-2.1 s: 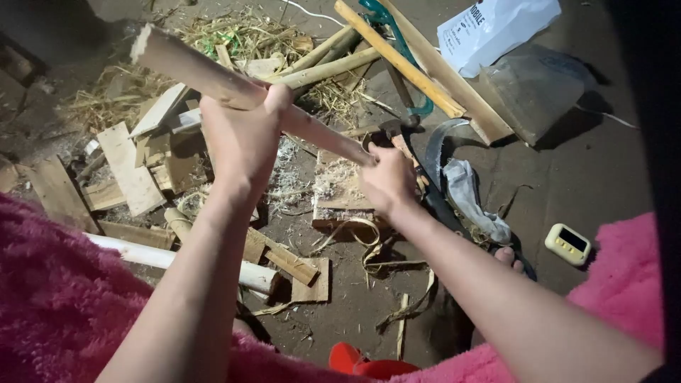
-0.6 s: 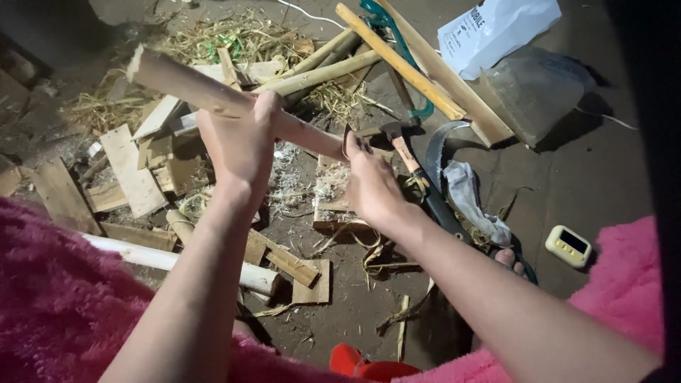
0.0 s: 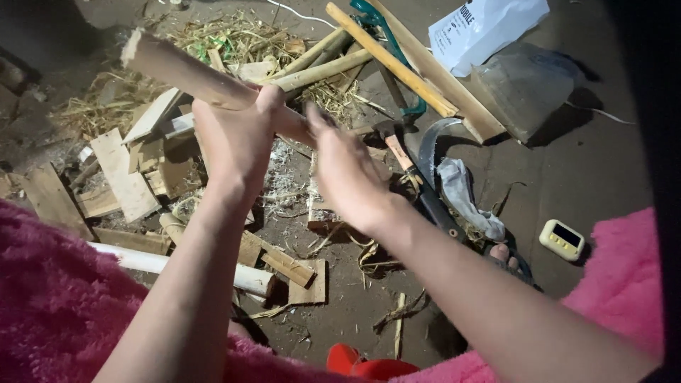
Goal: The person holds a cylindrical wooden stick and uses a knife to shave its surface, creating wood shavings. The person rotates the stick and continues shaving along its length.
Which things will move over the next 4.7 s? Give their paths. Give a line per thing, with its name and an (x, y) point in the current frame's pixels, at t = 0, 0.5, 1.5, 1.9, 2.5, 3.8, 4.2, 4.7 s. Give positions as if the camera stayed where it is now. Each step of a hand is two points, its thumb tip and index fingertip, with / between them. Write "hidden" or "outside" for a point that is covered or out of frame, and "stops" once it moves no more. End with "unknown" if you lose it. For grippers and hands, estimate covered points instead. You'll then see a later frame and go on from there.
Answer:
small thin dark brown scraping piece: (308, 117) (300, 111) (356, 150) (352, 143) (370, 153) (314, 121) (368, 152) (385, 156)
left hand: (274, 96)/(269, 94) (272, 98)/(267, 92) (285, 102)/(274, 95) (286, 107)/(274, 99) (292, 109)/(261, 101) (282, 93)/(279, 102) (277, 97)/(280, 113) (278, 100)/(278, 123)
right hand: (337, 151)/(312, 97) (328, 152)/(306, 109) (356, 167)/(349, 159) (363, 171)/(357, 135) (375, 191)/(364, 156) (328, 161)/(334, 116) (363, 175)/(364, 140) (383, 179)/(376, 155)

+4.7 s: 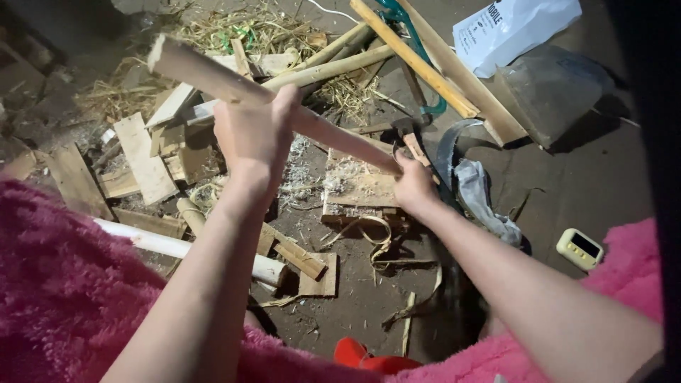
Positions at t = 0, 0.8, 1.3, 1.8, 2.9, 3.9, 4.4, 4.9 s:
small thin dark brown scraping piece: (396, 152) (322, 108) (352, 128) (379, 146) (386, 147) (351, 201) (385, 160) (333, 123)
left hand: (291, 93)/(290, 117) (295, 94)/(298, 114) (297, 92)/(297, 104) (292, 88)/(292, 101) (285, 93)/(270, 102) (276, 71)/(288, 103) (284, 71)/(291, 102) (302, 96)/(298, 101)
right hand: (393, 175)/(387, 151) (347, 142)/(333, 112) (364, 163)/(353, 122) (372, 176)/(372, 134) (376, 181)/(382, 142) (369, 177)/(369, 155) (404, 171)/(377, 137) (355, 151)/(336, 126)

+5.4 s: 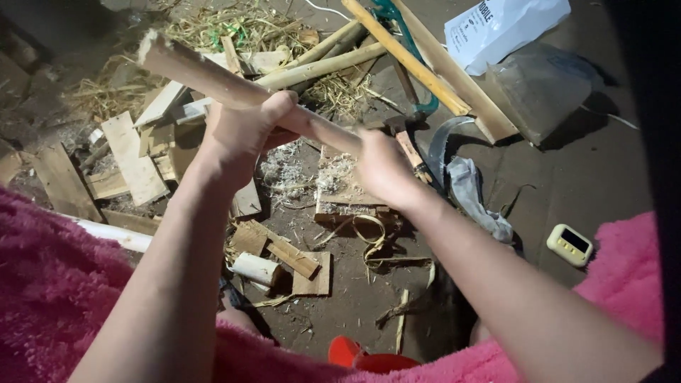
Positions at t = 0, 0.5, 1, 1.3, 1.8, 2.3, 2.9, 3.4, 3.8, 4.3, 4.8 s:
small thin dark brown scraping piece: (345, 132) (364, 142) (380, 150) (320, 104) (316, 107) (317, 108) (320, 107) (350, 127) (370, 140) (324, 112) (364, 128)
left hand: (298, 98)/(282, 97) (295, 98)/(280, 101) (295, 93)/(282, 102) (298, 106)/(303, 114) (296, 104)/(273, 97) (296, 105)/(281, 96) (294, 103)/(276, 94) (290, 92)/(275, 94) (284, 96)/(262, 89) (301, 104)/(315, 123) (294, 101)/(288, 105)
right hand: (364, 169)/(346, 140) (363, 166)/(358, 142) (374, 161)/(375, 151) (348, 154)/(334, 100) (338, 155)/(321, 110) (337, 156)/(328, 115) (343, 152)/(327, 109) (343, 149)/(334, 121) (367, 166)/(360, 139) (344, 144)/(329, 117) (363, 138)/(355, 136)

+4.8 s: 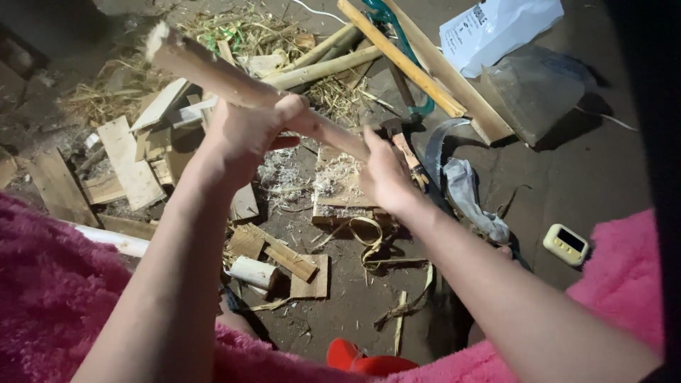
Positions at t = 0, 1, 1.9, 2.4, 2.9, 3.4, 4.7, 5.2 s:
small thin dark brown scraping piece: (364, 130) (373, 140) (308, 95) (309, 94) (329, 113) (347, 129) (308, 107) (335, 121)
left hand: (293, 103)/(287, 107) (293, 96)/(273, 96) (307, 90)/(298, 90) (309, 86)/(294, 88) (308, 89)/(282, 89) (298, 95)/(283, 96) (294, 82)/(287, 91) (295, 75)/(287, 94)
right hand: (363, 140)/(355, 138) (368, 136)/(360, 136) (330, 151)/(312, 88) (331, 144)/(312, 88) (358, 156)/(352, 153) (357, 134)/(350, 128) (336, 154)/(316, 109) (349, 157)/(338, 108)

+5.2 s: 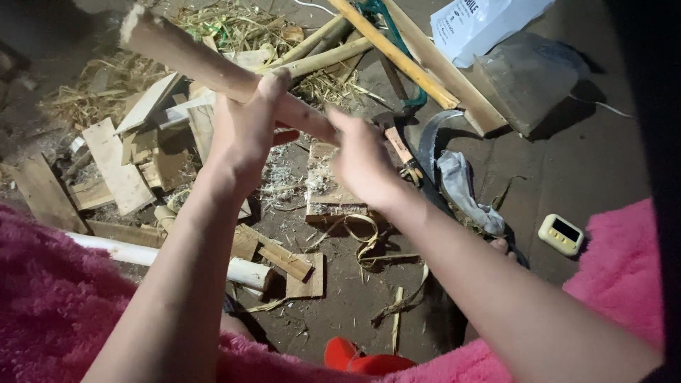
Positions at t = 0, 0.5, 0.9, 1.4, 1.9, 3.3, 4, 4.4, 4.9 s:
small thin dark brown scraping piece: (329, 116) (354, 128) (372, 137) (356, 120) (336, 114) (360, 131) (316, 100) (361, 126) (367, 132)
left hand: (285, 69)/(278, 88) (284, 70)/(287, 90) (286, 65)/(287, 83) (297, 59)/(301, 77) (288, 55)/(302, 101) (297, 88)/(285, 92) (293, 85)/(288, 91) (290, 84)/(295, 98) (289, 57)/(293, 105)
right hand: (344, 153)/(332, 103) (355, 152)/(336, 129) (374, 145)/(369, 145) (368, 164)/(356, 108) (351, 167)/(342, 98) (356, 152)/(354, 129) (335, 145)/(317, 100) (363, 151)/(359, 127) (370, 170)/(367, 121)

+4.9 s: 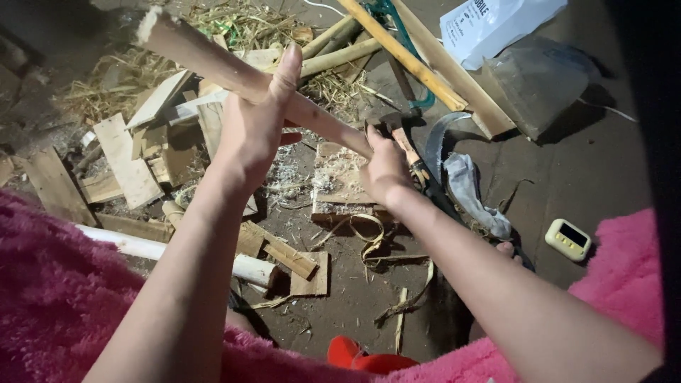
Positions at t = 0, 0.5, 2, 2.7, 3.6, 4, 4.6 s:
small thin dark brown scraping piece: (368, 131) (374, 135) (331, 109) (373, 137) (310, 85) (307, 91) (305, 90)
left hand: (291, 55)/(294, 103) (295, 57)/(302, 99) (284, 53)/(302, 122) (287, 56)/(301, 98) (293, 57)/(311, 112) (295, 60)/(311, 107) (286, 59)/(304, 110)
right hand: (371, 169)/(368, 120) (376, 164)/(370, 127) (353, 155)/(337, 95) (374, 162)/(371, 131) (347, 147)/(324, 78) (334, 132)/(316, 76) (342, 144)/(315, 78)

